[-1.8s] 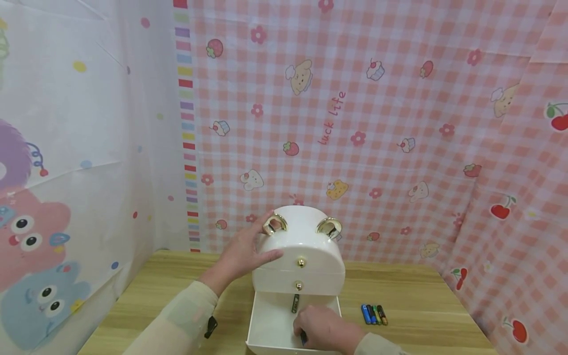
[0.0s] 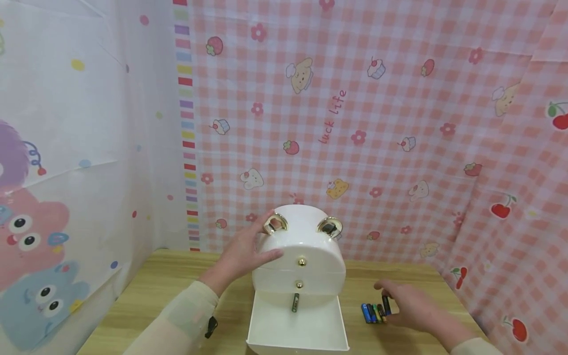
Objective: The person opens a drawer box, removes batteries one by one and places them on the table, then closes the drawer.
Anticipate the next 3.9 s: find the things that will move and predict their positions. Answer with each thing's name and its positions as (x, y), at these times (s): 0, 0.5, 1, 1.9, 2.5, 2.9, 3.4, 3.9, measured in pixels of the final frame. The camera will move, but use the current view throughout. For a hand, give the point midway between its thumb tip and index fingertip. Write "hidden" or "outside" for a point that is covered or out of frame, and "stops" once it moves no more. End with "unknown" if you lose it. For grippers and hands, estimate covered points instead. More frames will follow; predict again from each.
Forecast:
right hand: (373, 301) (382, 300) (380, 301) (376, 302) (376, 303) (376, 302) (366, 291) (321, 310)

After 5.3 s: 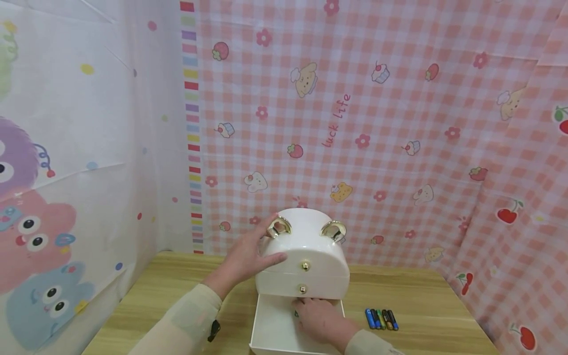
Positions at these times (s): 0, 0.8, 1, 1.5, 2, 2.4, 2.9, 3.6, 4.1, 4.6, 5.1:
dark green battery: (297, 311) (299, 319) (299, 322) (299, 323) (295, 321) (297, 309) (314, 305) (371, 302) (408, 311) (409, 319) (399, 319)
right hand: (295, 307) (300, 313) (302, 320) (300, 323) (292, 320) (294, 306) (311, 295) (366, 292) (396, 301) (398, 310) (392, 308)

